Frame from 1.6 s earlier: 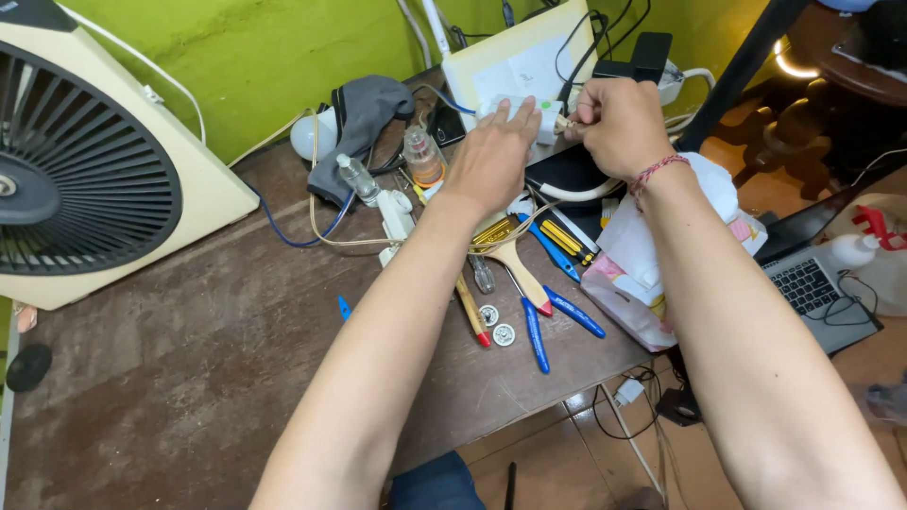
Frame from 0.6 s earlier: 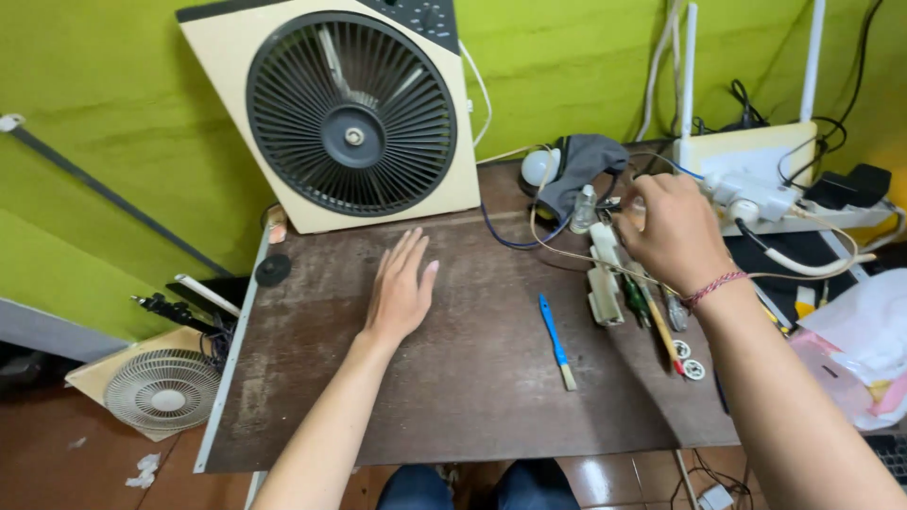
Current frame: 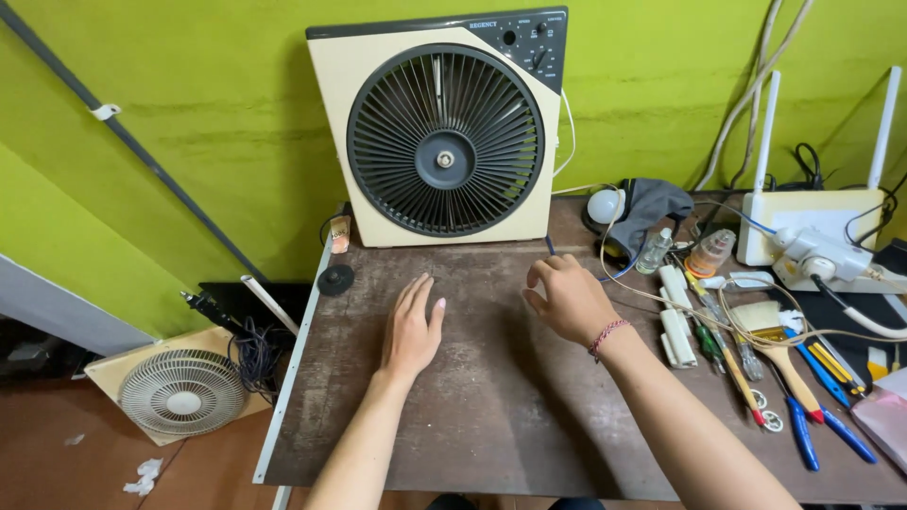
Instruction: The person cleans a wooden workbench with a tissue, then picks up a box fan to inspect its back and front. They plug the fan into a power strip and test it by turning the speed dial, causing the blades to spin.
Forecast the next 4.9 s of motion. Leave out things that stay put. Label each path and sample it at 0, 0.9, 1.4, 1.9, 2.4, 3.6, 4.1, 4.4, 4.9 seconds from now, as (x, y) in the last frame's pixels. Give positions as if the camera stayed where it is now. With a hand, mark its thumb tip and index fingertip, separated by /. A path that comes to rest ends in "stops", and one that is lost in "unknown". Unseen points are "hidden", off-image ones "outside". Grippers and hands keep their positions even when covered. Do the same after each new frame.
left hand: (442, 302)/(433, 280) (468, 266)/(457, 248) (489, 271)/(475, 249) stops
right hand: (531, 297)/(536, 288) (519, 263)/(517, 253) (558, 76)/(550, 56) (545, 62)/(547, 55) stops

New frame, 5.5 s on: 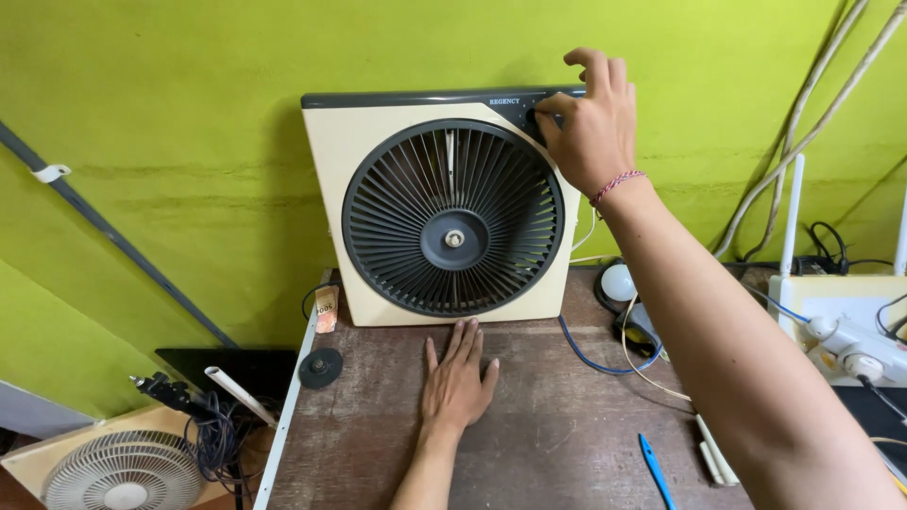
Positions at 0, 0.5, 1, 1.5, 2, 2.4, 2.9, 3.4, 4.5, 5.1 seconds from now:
right hand: (538, 113)/(542, 110) (538, 131)/(530, 122) (574, 122)/(583, 104) (577, 100)/(597, 84) (569, 105)/(593, 84) (585, 102)/(593, 84) (578, 105)/(596, 85) (574, 108)/(601, 84) (586, 100)/(600, 85) (575, 105)/(584, 93)

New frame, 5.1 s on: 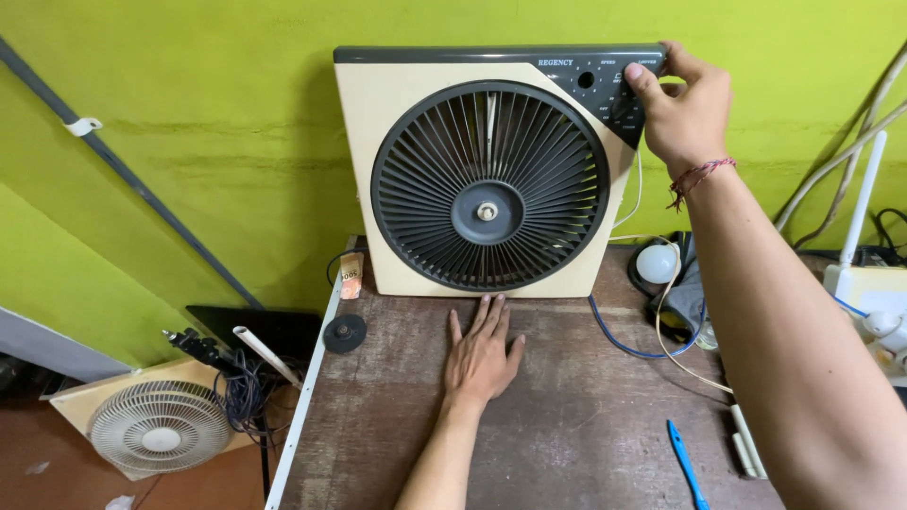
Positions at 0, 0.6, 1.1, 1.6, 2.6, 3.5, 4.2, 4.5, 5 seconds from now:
right hand: (628, 64)/(640, 51) (636, 74)/(647, 54) (639, 70)/(653, 45) (615, 96)/(647, 47) (635, 197)/(637, 193) (542, 345)/(536, 337) (587, 84)/(586, 98) (589, 90)/(586, 112) (591, 74)/(589, 73)

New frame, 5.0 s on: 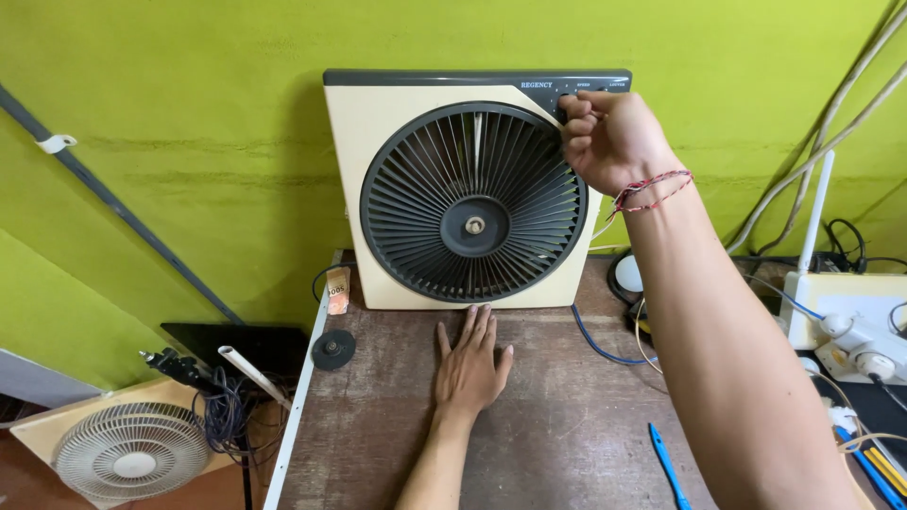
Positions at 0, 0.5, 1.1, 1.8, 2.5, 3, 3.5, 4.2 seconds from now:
cream and grey box fan: (475, 205) (475, 205) (475, 205) (475, 205) (475, 205) (474, 206) (476, 214) (479, 228)
left hand: (511, 348)/(492, 314) (508, 349)/(491, 315) (509, 348)/(491, 315) (509, 350)/(491, 317) (508, 349)/(492, 318) (510, 349)/(493, 316) (512, 350)/(501, 331) (567, 138)/(562, 90)
right hand: (576, 100)/(574, 99) (571, 103)/(581, 101) (602, 121)/(590, 105) (570, 99)/(582, 94) (572, 91)/(571, 97) (609, 97)/(578, 69) (614, 112)/(596, 79) (640, 133)/(612, 101)

